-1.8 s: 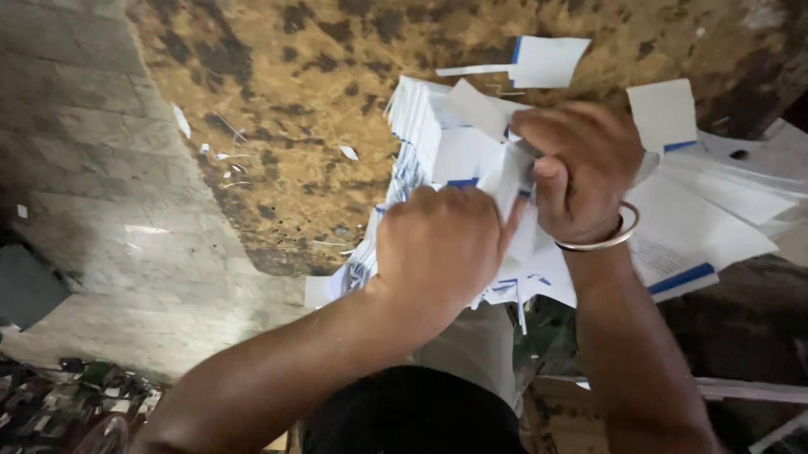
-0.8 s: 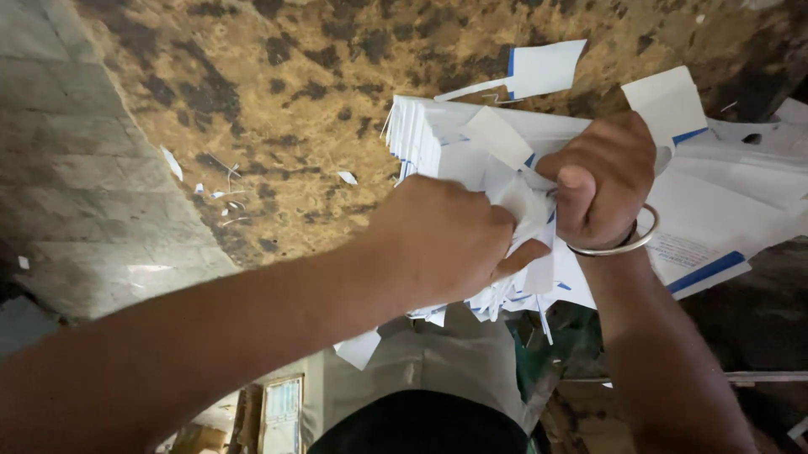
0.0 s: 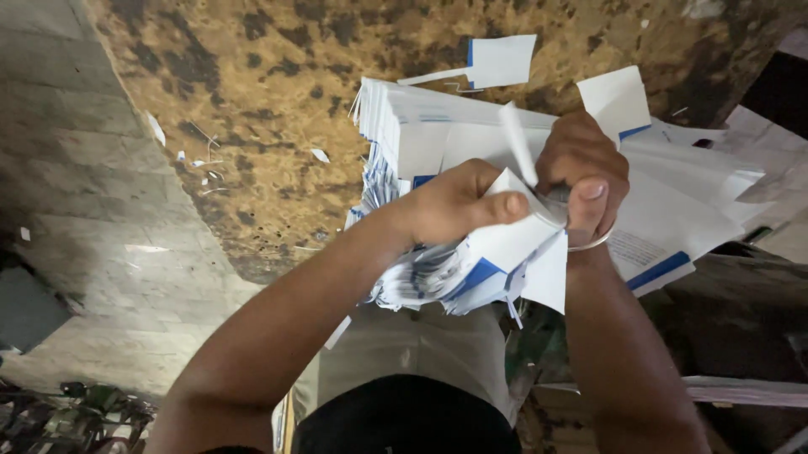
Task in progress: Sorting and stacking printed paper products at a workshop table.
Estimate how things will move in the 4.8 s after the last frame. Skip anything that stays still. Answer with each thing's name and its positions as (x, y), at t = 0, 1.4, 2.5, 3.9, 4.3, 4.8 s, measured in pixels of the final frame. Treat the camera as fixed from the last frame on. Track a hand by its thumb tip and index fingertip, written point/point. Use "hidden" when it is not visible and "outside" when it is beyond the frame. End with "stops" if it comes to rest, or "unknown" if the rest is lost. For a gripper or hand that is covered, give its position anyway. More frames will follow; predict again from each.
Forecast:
stack of white and blue printed sheets: (499, 183) (465, 191) (480, 148) (494, 148) (493, 159) (494, 167)
fanned bunch of paper offcuts: (486, 240) (229, 187) stops
left hand: (521, 206)/(522, 226) (421, 190)/(345, 117) (519, 225)/(504, 219) (507, 247)/(456, 244) (544, 268)/(475, 280) (497, 247)/(425, 177)
right hand: (592, 183)/(551, 193) (543, 184)/(518, 168) (585, 200)/(542, 159) (582, 198)/(529, 181) (592, 187)/(522, 173) (536, 195)/(510, 144)

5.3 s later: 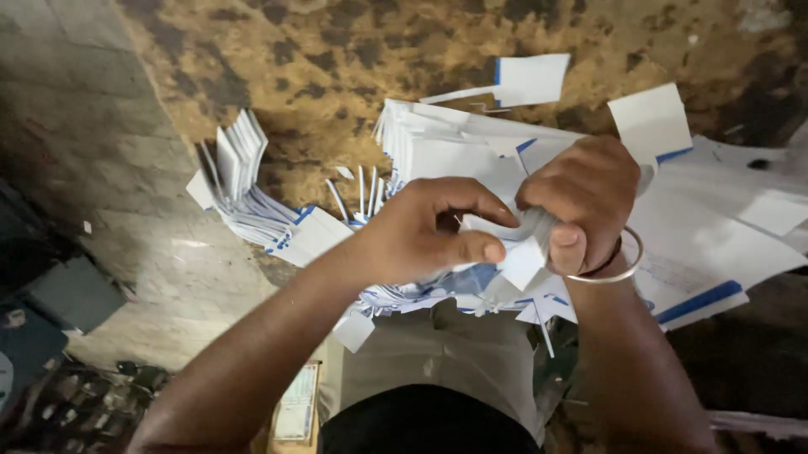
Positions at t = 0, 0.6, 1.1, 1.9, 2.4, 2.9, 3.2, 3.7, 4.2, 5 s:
stack of white and blue printed sheets: (492, 195) (511, 187) (495, 165) (501, 169) (507, 184) (510, 174) (501, 183) (468, 171) (490, 171) (473, 170)
small bunch of white and blue offcuts: hidden hidden hidden (500, 217) (537, 254) (518, 261) (321, 276) (279, 149) stops
left hand: (505, 256)/(505, 223) (519, 270)/(499, 210) (539, 261)/(509, 255) (505, 238)/(513, 221) (546, 287)/(509, 265) (531, 331)/(507, 307) (379, 207)/(371, 196) (450, 157)/(389, 90) (465, 168)/(424, 184) (467, 145)/(406, 128)
right hand: (561, 226)/(529, 196) (573, 214)/(535, 186) (590, 218)/(541, 202) (582, 197)/(547, 186) (613, 227)/(561, 202) (612, 205)/(558, 195) (590, 197)/(549, 183) (548, 194)/(527, 175) (534, 169)/(526, 164) (531, 181)/(526, 172)

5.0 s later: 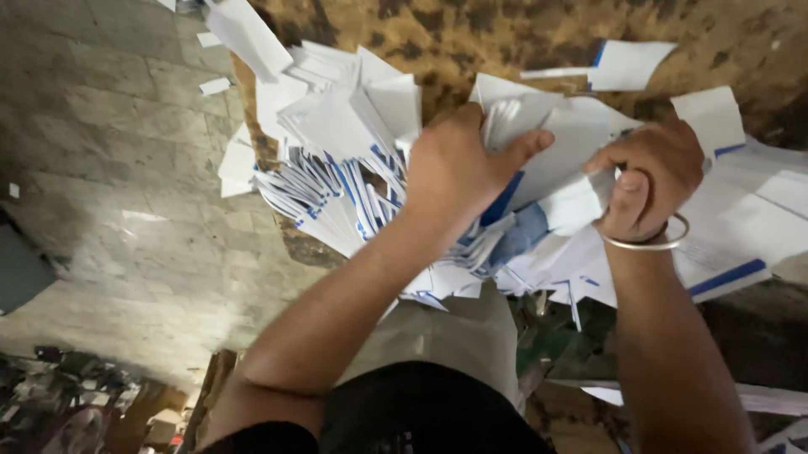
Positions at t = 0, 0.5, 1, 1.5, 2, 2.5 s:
stack of white and blue printed sheets: (555, 164) (559, 170) (587, 163) (594, 157) (606, 162) (616, 168)
bunch of white paper corner offcuts: (505, 124) (551, 156) (556, 160) (578, 175) (498, 136) (498, 136)
left hand: (552, 139)/(483, 117) (559, 166)/(496, 176) (571, 194)/(526, 168) (565, 191)/(569, 175) (615, 264)/(573, 235) (655, 208)/(571, 170)
right hand: (634, 175)/(600, 170) (627, 172)/(604, 168) (646, 189)/(615, 122) (658, 198)/(606, 156) (712, 232)/(634, 166) (675, 190)/(620, 156)

